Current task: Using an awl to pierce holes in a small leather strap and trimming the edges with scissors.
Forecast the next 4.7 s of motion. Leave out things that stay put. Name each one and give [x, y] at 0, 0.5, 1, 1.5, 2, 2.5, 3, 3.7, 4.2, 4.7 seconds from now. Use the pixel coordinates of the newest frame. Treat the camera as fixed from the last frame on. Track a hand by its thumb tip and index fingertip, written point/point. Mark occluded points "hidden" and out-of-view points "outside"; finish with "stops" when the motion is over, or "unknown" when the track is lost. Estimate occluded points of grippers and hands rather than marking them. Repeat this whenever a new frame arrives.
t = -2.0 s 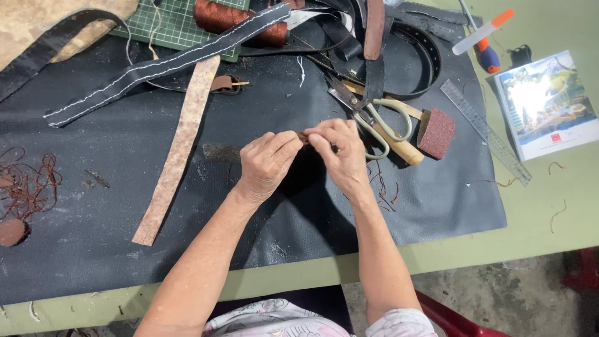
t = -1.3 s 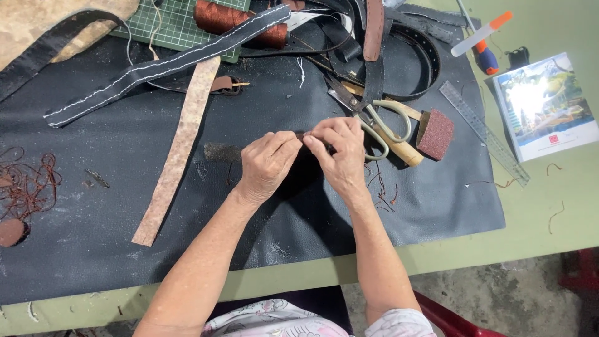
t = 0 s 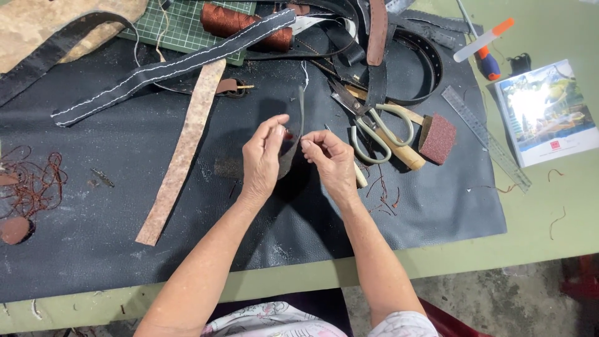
brown leather strap: [294, 146] [301, 139] [300, 135] [302, 135] [304, 136] [306, 138] [303, 133] [304, 131] [305, 132] [293, 138]
left hand: [279, 125]/[286, 117] [303, 139]/[295, 143] [296, 138]/[296, 147] [295, 135]/[296, 147] [298, 138]/[300, 148] [299, 138]/[300, 148] [298, 135]/[297, 147] [300, 137]/[301, 149] [307, 145]/[305, 145] [291, 133]/[292, 137]
right hand: [303, 142]/[303, 140] [307, 143]/[306, 143] [307, 142]/[308, 139] [308, 144]/[308, 142] [311, 142]/[308, 144] [314, 144]/[315, 147] [310, 147]/[310, 136] [315, 139]/[311, 146] [318, 138]/[315, 143] [304, 142]/[300, 141]

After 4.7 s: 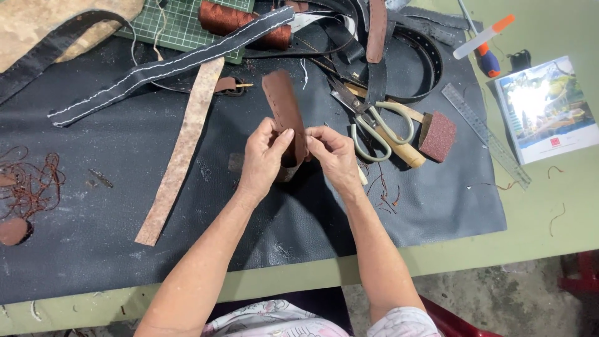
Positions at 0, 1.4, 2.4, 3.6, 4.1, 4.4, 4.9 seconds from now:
brown leather strap: [294, 136] [302, 128] [265, 120] [287, 145] [289, 149] [292, 146] [296, 148]
wooden-handled awl: [359, 172] [359, 172] [359, 172] [359, 172] [359, 172] [354, 152] [355, 142]
left hand: [292, 131]/[292, 135] [297, 132]/[302, 132] [282, 122]/[278, 120] [258, 112]/[260, 109] [264, 119]/[264, 123] [274, 126]/[273, 119] [284, 139]/[276, 125]
right hand: [305, 139]/[300, 138] [320, 127]/[315, 126] [402, 107]/[427, 93] [329, 159]/[327, 167] [332, 149]/[334, 146] [344, 154]/[353, 133] [350, 147]/[352, 132]

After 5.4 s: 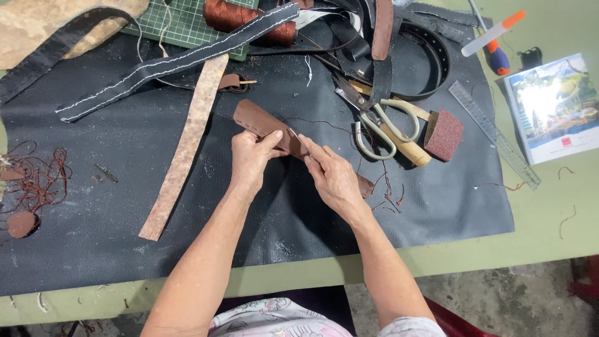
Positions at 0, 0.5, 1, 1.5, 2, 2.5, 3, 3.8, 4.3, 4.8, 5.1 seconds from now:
brown leather strap: [295, 143] [294, 146] [295, 147] [297, 144] [298, 140] [302, 141] [299, 139] [285, 135] [287, 135] [291, 132] [285, 138]
wooden-handled awl: [314, 156] [309, 157] [310, 156] [315, 156] [311, 155] [316, 161] [317, 167] [304, 148] [307, 140] [310, 138] [315, 149]
left hand: [283, 134]/[277, 122] [283, 134]/[278, 122] [288, 136]/[282, 127] [286, 131]/[286, 129] [285, 136]/[286, 128] [282, 135]/[289, 131] [292, 138]/[292, 132] [278, 123]/[275, 123] [272, 127]/[277, 127] [267, 132]/[277, 125] [274, 127]/[280, 124]
right hand: [309, 157]/[301, 136] [305, 159]/[296, 136] [305, 158]/[296, 137] [304, 155]/[295, 132] [310, 159]/[296, 135] [311, 156]/[299, 138] [314, 154]/[302, 134] [304, 151]/[290, 130] [305, 139]/[291, 130] [296, 139]/[281, 132] [300, 138]/[284, 126]

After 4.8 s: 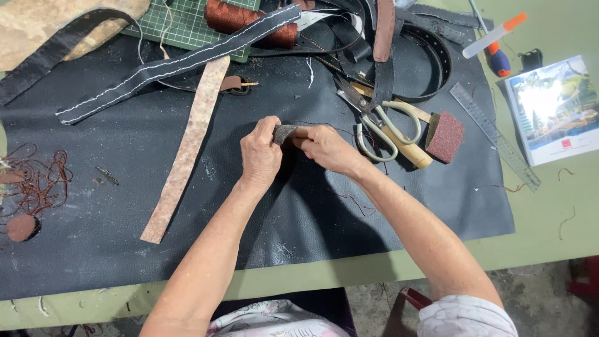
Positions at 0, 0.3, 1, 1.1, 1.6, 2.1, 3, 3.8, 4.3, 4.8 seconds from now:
brown leather strap: [292, 134] [287, 140] [297, 123] [297, 125] [294, 122] [291, 121] [293, 124] stops
wooden-handled awl: [314, 142] [316, 152] [320, 155] [321, 159] [315, 152] [311, 150] [311, 158] [315, 151] [314, 156] [314, 149]
left hand: [268, 134]/[278, 126] [275, 129]/[281, 126] [293, 136]/[294, 128] [296, 139]/[295, 129] [287, 136]/[287, 126] [285, 133]/[284, 126] [293, 138]/[289, 128] [282, 132]/[284, 129] [288, 141]/[292, 133] [289, 139]/[292, 132]
right hand: [297, 141]/[281, 134] [301, 140]/[286, 127] [313, 150]/[300, 133] [315, 147]/[300, 132] [304, 147]/[293, 131] [307, 142]/[291, 128] [309, 148]/[298, 131] [308, 148]/[296, 133] [310, 156]/[298, 138] [309, 150]/[297, 136]

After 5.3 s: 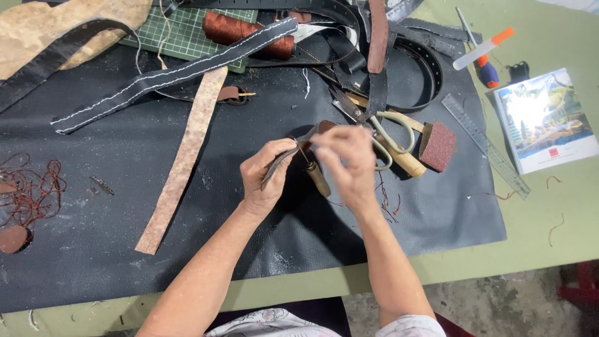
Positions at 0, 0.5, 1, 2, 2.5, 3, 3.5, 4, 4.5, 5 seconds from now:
brown leather strap: [301, 142] [307, 152] [307, 153] [304, 158] [300, 156] [280, 143] [284, 146] [302, 157] [307, 161] [308, 164]
wooden-handled awl: [314, 173] [320, 179] [318, 177] [294, 188] [293, 187] [275, 172] [277, 175] [287, 185] [289, 189] [289, 191]
left hand: [293, 147]/[296, 145] [300, 149]/[303, 150] [294, 145]/[296, 146] [297, 142]/[293, 141] [298, 143]/[294, 140] [271, 128]/[263, 125] [278, 130]/[271, 127] [299, 144]/[294, 143] [307, 149]/[303, 146] [310, 152]/[306, 148]
right hand: [320, 147]/[312, 138] [317, 146]/[310, 154] [337, 129]/[327, 119] [307, 149]/[302, 146] [315, 136]/[315, 136] [411, 120]/[409, 121] [449, 124]/[453, 132] [329, 133]/[320, 126] [314, 146]/[305, 133] [321, 155]/[303, 137]

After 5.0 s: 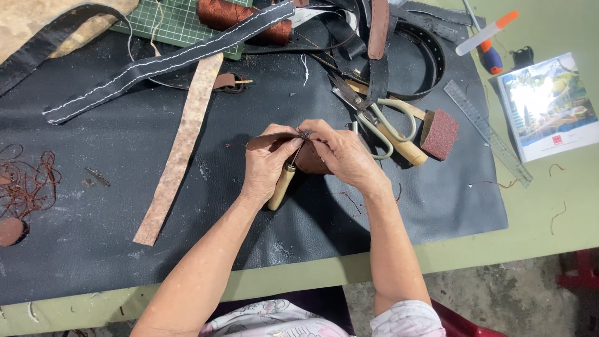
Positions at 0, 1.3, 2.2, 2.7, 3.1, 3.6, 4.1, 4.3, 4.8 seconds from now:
brown leather strap: [304, 152] [307, 154] [289, 132] [290, 134] [287, 132] [286, 134] [275, 131] [276, 131] [287, 141]
wooden-handled awl: [285, 180] [292, 184] [288, 169] [286, 174] [291, 163] [295, 169] [295, 167] [298, 164] [339, 141]
left hand: [305, 139]/[302, 136] [313, 141]/[308, 138] [279, 127]/[278, 129] [273, 123]/[273, 124] [267, 121]/[266, 123] [270, 123]/[267, 123] [263, 119]/[262, 117] [270, 122]/[267, 123] [282, 130]/[280, 123]
right hand: [318, 142]/[299, 124] [315, 138]/[304, 134] [284, 152]/[288, 132] [284, 152]/[280, 128] [288, 148]/[274, 125] [287, 148]/[277, 124] [287, 152]/[275, 127] [292, 148]/[282, 137] [315, 130]/[314, 137]

